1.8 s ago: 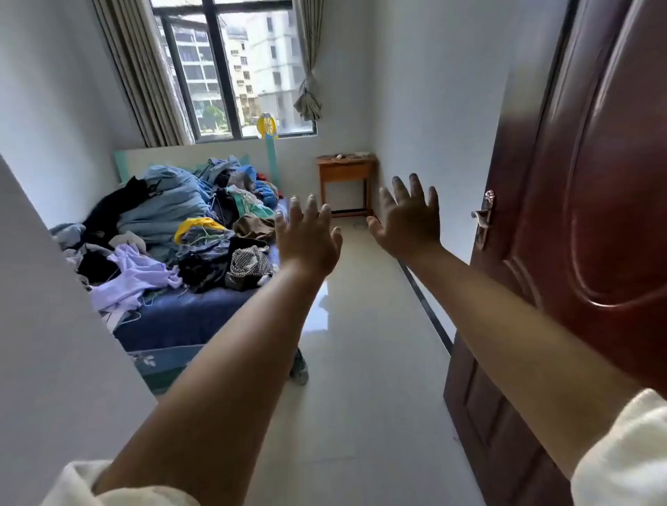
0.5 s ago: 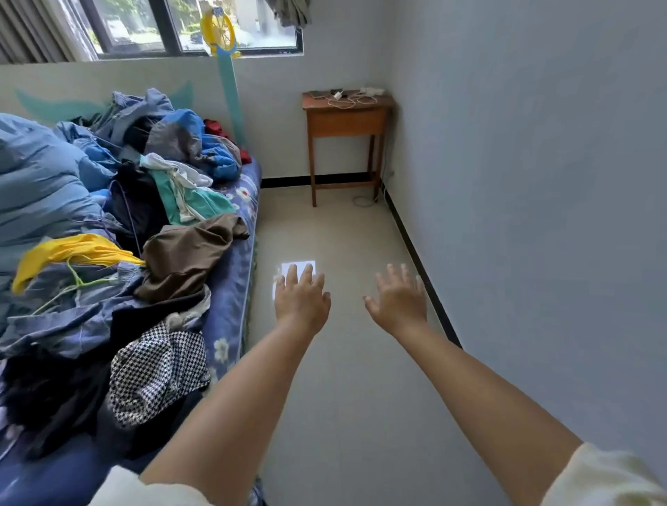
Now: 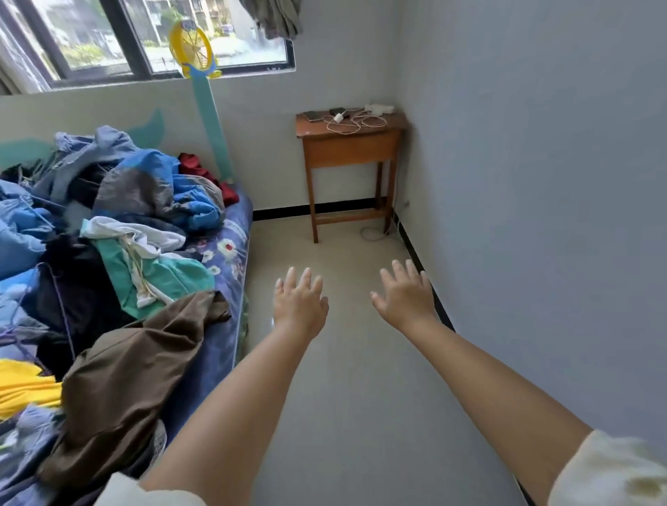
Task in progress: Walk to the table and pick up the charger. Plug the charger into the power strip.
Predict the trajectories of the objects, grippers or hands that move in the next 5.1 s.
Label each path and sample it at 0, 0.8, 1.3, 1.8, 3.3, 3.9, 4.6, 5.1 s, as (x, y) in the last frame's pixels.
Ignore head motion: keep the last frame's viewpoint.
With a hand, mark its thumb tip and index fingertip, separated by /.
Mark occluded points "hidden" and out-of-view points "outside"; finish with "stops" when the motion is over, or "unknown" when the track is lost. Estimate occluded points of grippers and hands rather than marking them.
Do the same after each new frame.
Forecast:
white charger plug: (339, 118) (339, 118) (339, 118) (339, 118) (366, 89) (379, 98) stops
left hand: (325, 293)/(318, 269) (313, 147)/(311, 139) (318, 123)/(315, 118) (320, 119)/(317, 117) (346, 111)/(346, 107) (351, 115)/(350, 114) stops
right hand: (372, 292)/(383, 268) (339, 146)/(347, 139) (342, 119)/(348, 115) (345, 111)/(349, 107) (368, 94)/(369, 88) (380, 101)/(382, 97) (375, 99)/(377, 96) (374, 98)/(376, 97)

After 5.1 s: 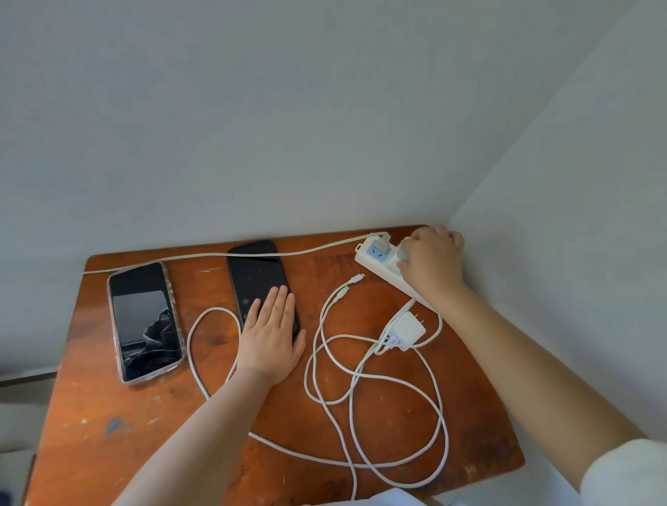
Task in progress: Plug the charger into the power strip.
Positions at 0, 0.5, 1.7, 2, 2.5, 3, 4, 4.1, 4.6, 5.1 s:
left hand: (309, 322)/(291, 284) (307, 320)/(290, 283) (307, 320)/(290, 284) (307, 320)/(290, 283) (307, 321)/(290, 283) (306, 320)/(290, 283) (307, 320)/(292, 283) (307, 320)/(292, 283) (288, 343)/(279, 304) (196, 446)/(213, 365)
right hand: (401, 255)/(405, 238) (398, 248)/(400, 238) (392, 247)/(398, 237) (392, 247)/(399, 234) (397, 247)/(400, 239) (397, 252)/(405, 245) (414, 272)/(423, 236) (420, 276)/(424, 265) (423, 341)/(420, 337) (317, 388)/(330, 367)

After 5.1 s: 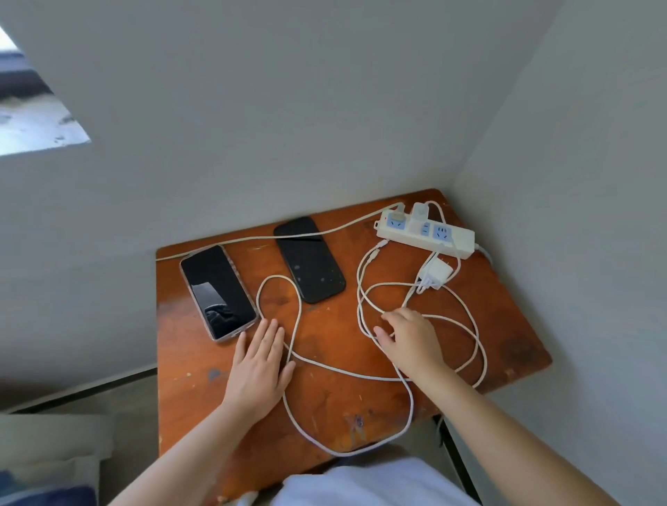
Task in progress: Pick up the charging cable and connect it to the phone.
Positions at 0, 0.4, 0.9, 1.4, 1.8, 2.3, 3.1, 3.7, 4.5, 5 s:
black phone: (310, 260) (310, 260) (310, 260) (310, 260) (310, 260) (312, 261) (303, 271) (310, 269) (307, 280) (306, 285)
long white charging cable: (375, 378) (378, 343) (392, 376) (353, 376) (357, 375) (353, 375) (347, 376) (354, 379) (347, 398) (346, 400)
left hand: (296, 364)/(283, 318) (291, 362)/(277, 323) (292, 361)/(278, 323) (293, 359)/(278, 322) (318, 297)/(315, 263) (298, 289)/(339, 255) (307, 307)/(338, 263) (330, 297)/(326, 236) (328, 315)/(312, 254) (325, 325)/(311, 262)
right hand: (374, 321)/(380, 308) (354, 276)/(371, 277) (348, 308)/(353, 312) (324, 304)/(330, 293) (345, 297)/(347, 295) (353, 320)/(355, 312) (351, 323)/(353, 313) (363, 284)/(362, 273) (358, 300)/(357, 288) (359, 310)/(359, 299)

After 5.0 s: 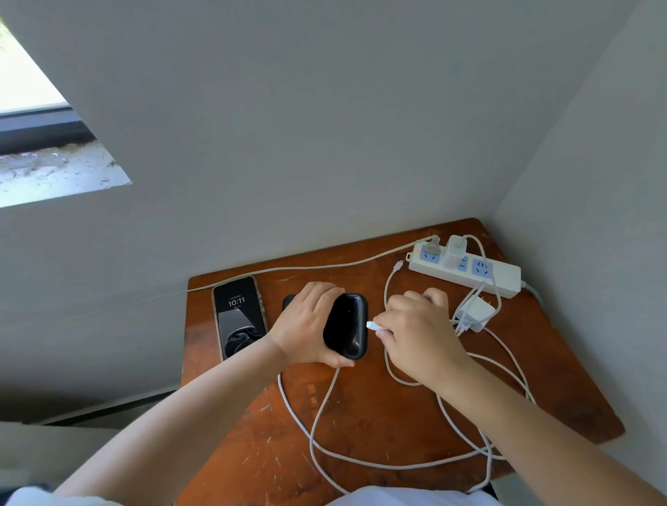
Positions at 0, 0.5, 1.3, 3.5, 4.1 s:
black phone: (331, 323) (334, 325) (332, 327) (341, 303) (334, 291)
long white charging cable: (370, 463) (368, 462) (372, 463) (382, 459) (392, 456)
left hand: (350, 369)/(337, 299) (351, 369)/(339, 300) (349, 372)/(338, 302) (354, 319)/(371, 300) (357, 340)/(372, 310)
right hand: (387, 357)/(387, 347) (371, 316)/(366, 317) (384, 349)/(380, 339) (398, 375)/(390, 366) (434, 394)/(435, 375)

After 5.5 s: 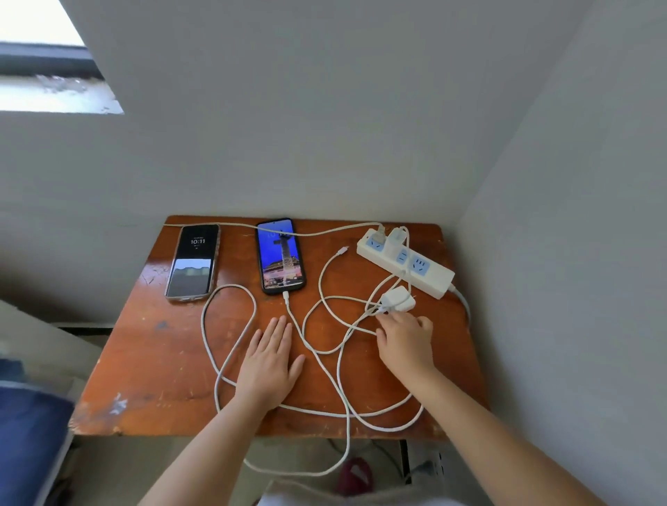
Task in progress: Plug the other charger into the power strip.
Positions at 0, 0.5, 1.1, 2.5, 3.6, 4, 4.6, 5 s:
white charger plug: (397, 300) (401, 303) (421, 308) (425, 314) (426, 247) stops
left hand: (304, 348)/(289, 313) (305, 346)/(289, 311) (305, 347)/(290, 312) (310, 333)/(290, 306) (329, 331)/(317, 307) stops
right hand: (375, 320)/(373, 304) (403, 337)/(405, 325) (420, 291)/(430, 285) (418, 317)/(418, 294) (438, 232)/(441, 238) (432, 239)/(434, 240) (420, 277)/(423, 246) (412, 274)/(421, 240)

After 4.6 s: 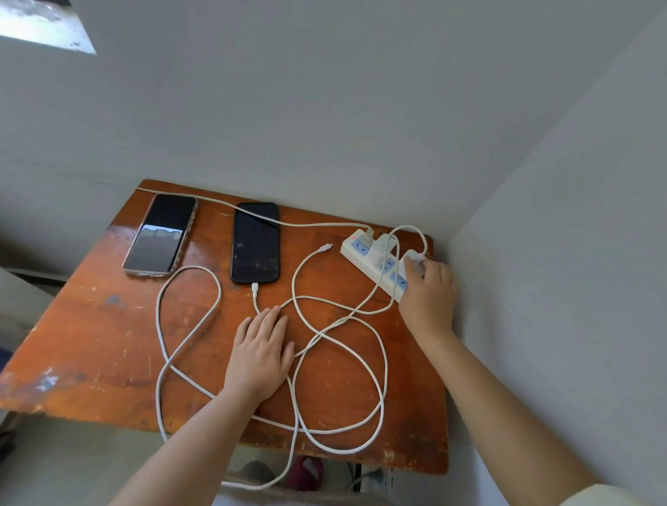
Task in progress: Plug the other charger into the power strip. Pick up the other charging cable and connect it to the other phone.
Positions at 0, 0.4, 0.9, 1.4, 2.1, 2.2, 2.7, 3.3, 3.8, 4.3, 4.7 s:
white charging cable: (346, 347) (346, 347) (346, 347) (346, 347) (346, 347) (346, 347) (346, 347) (346, 347) (318, 314) (175, 350) (209, 405)
left hand: (294, 335)/(287, 305) (295, 333)/(288, 305) (293, 333)/(287, 304) (293, 334)/(287, 305) (295, 334)/(288, 303) (295, 334)/(288, 303) (295, 333)/(288, 302) (206, 324)/(207, 290) (120, 270)/(152, 240) (127, 265)/(191, 257) (136, 280)/(192, 255)
right hand: (401, 292)/(411, 259) (394, 287)/(410, 252) (391, 286)/(405, 253) (399, 295)/(409, 257) (394, 289)/(406, 254) (396, 288)/(407, 254) (395, 294)/(408, 255) (333, 291)/(334, 279) (310, 260)/(319, 258) (182, 272)/(191, 262) (146, 321)/(148, 306)

